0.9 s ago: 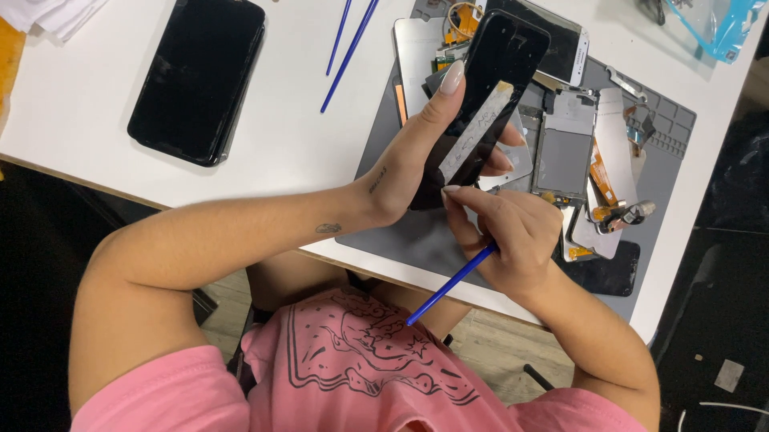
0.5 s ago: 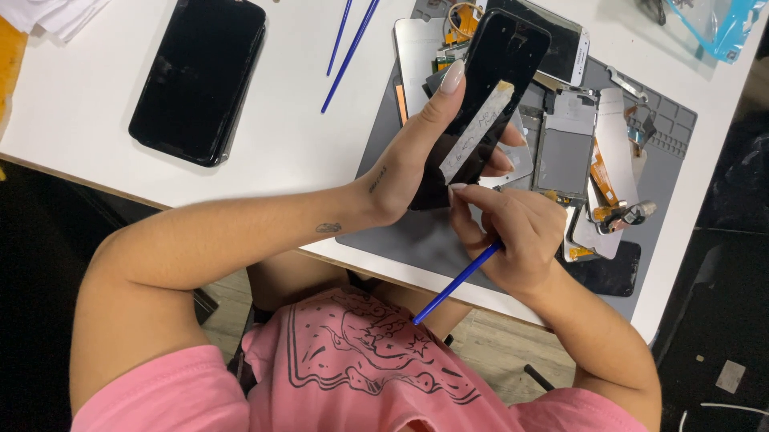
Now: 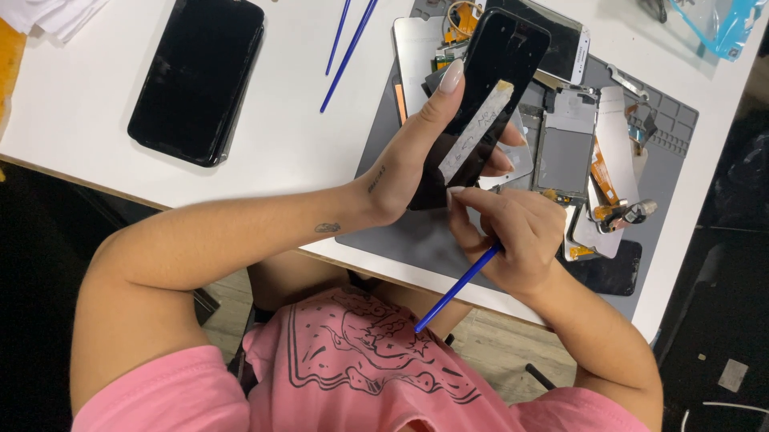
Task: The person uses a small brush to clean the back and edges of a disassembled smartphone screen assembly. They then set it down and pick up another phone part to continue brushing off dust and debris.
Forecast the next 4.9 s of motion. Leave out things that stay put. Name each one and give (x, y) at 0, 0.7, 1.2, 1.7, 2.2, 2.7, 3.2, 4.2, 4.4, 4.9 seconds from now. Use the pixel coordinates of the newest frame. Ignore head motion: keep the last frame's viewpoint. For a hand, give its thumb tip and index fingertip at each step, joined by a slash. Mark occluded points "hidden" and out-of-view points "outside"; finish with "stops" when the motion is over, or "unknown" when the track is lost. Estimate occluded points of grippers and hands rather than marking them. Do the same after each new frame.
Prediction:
blue-handled brush: (494, 251) (491, 252) (496, 246) (492, 252) (490, 252) (527, 231) (489, 252) (556, 234) (640, 227) (593, 286)
right hand: (457, 196)/(463, 194) (457, 199)/(460, 195) (441, 205)/(459, 189) (451, 198)/(456, 193) (451, 201)/(457, 198) (484, 177)/(489, 182) (451, 200)/(458, 194) (517, 182)/(516, 180) (664, 191)/(576, 181) (511, 253)/(490, 236)

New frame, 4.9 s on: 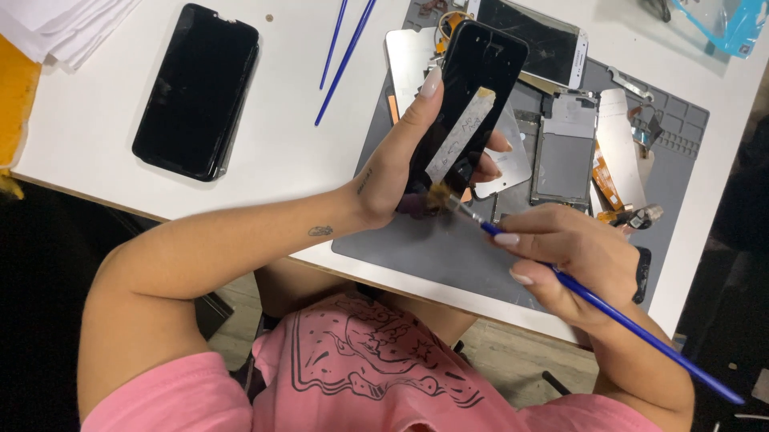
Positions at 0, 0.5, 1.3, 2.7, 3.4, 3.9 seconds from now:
black phone screen with tape label: (464, 118) (462, 118) (466, 119) (477, 150) (482, 158) (485, 169)
blue-handled brush: (588, 295) (566, 290) (561, 285) (594, 264) (631, 245) (658, 241)
left hand: (429, 75)/(504, 149) (430, 75)/(502, 149) (435, 78)/(502, 138) (458, 103)/(508, 171) (466, 108)/(512, 175) (472, 119)/(517, 185)
right hand: (502, 262)/(484, 244) (495, 241)/(485, 236) (492, 243)/(488, 240) (543, 213)/(521, 209) (584, 186)/(559, 186) (625, 175)/(587, 176)

